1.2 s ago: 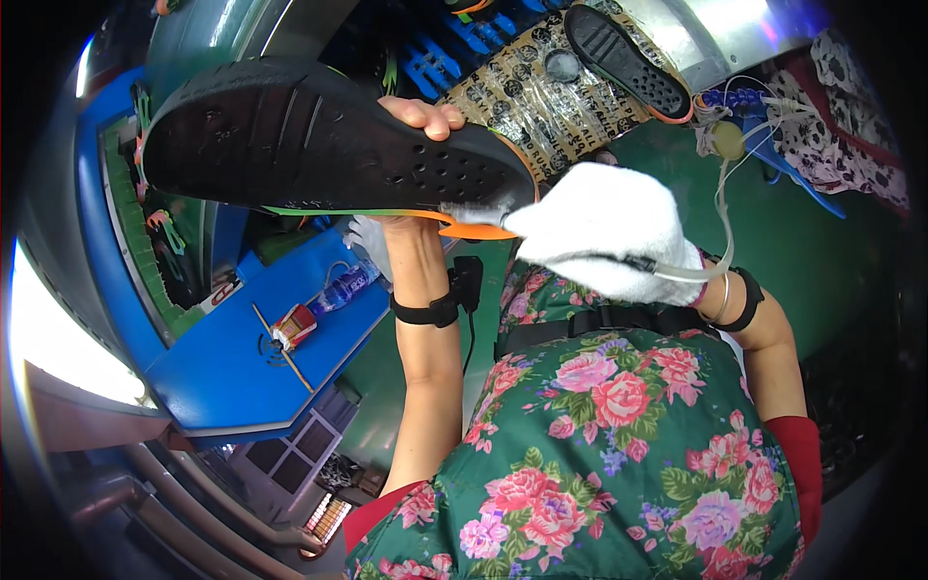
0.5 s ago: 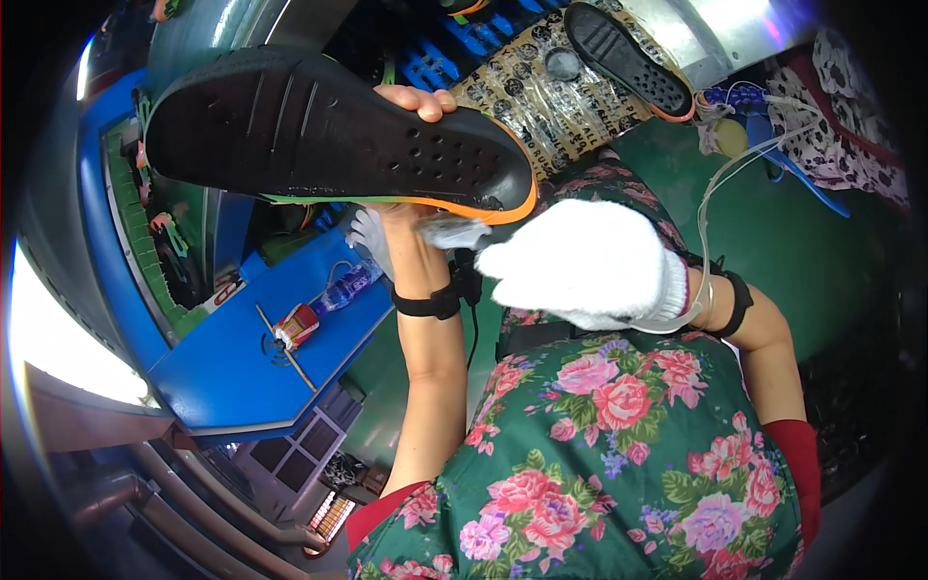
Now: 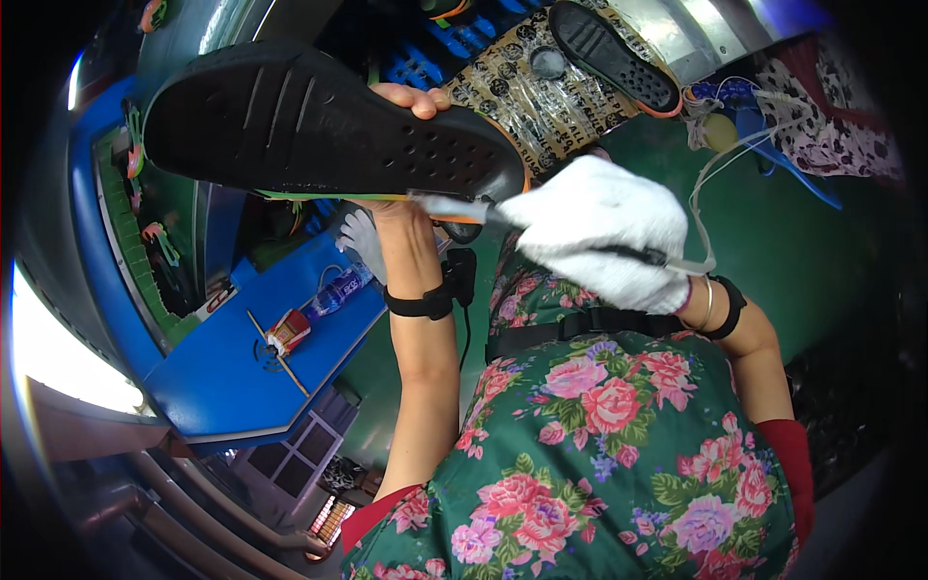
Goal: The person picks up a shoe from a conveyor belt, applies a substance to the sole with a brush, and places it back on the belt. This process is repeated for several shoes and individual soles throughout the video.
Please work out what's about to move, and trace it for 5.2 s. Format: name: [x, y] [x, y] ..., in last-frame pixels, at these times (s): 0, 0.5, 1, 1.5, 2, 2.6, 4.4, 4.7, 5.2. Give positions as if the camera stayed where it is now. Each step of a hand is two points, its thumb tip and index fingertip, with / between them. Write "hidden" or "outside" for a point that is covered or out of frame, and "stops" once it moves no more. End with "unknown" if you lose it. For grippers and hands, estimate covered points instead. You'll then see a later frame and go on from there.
black shoe sole with orange and green rim: [331, 130] [335, 127] [356, 107] [439, 110] [481, 100] [507, 131] [419, 78] [402, 92] [387, 89]
glue brush with feed tube: [544, 229] [575, 235] [582, 250] [569, 235] [597, 207] [616, 162] [551, 223] [556, 237] [576, 222]
left hand: [316, 153]/[391, 98] [339, 129]/[414, 98] [328, 126]/[434, 88] [303, 111]/[490, 45] [389, 77]/[504, 68] [447, 145]/[491, 119] [385, 125]/[491, 48] [365, 121]/[465, 37] [389, 105]/[434, 30]
right hand: [540, 260]/[525, 244] [563, 243]/[556, 231] [567, 260]/[554, 249] [564, 263]/[544, 254] [571, 231]/[559, 223] [593, 174]/[574, 151] [535, 211]/[501, 199] [550, 258]/[522, 249] [554, 242]/[534, 230]

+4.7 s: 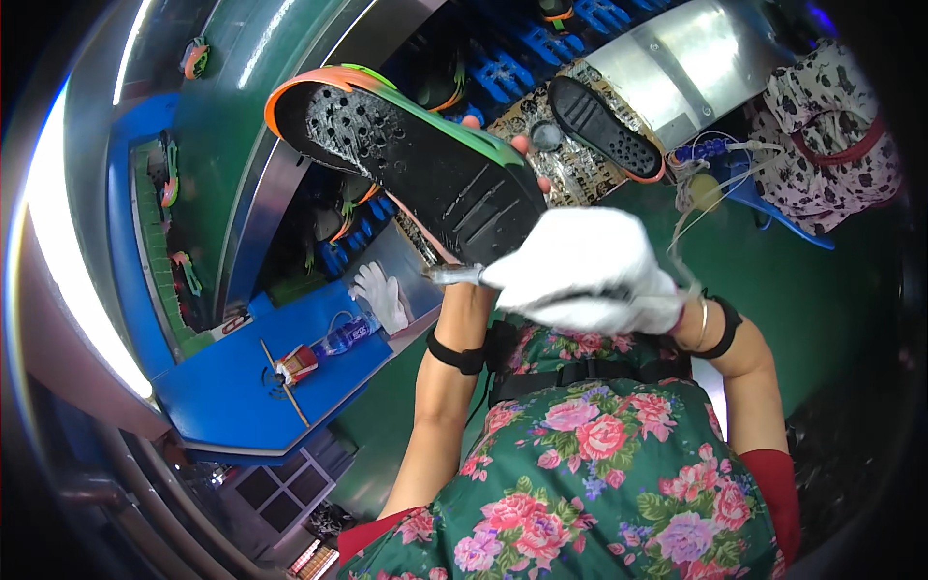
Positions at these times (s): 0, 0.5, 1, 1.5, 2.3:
black shoe sole with orange and green rim: [423, 162] [412, 160] [465, 162] [504, 160] [468, 182]
glue brush with feed tube: [536, 287] [557, 277] [560, 304] [560, 282] [544, 300]
left hand: [391, 185]/[476, 119] [412, 174]/[452, 113] [378, 171]/[503, 124] [417, 151]/[491, 139] [414, 204]/[493, 170]
right hand: [533, 305]/[508, 295] [539, 294]/[521, 282] [561, 329]/[541, 322] [554, 308]/[534, 307] [539, 319]/[512, 318]

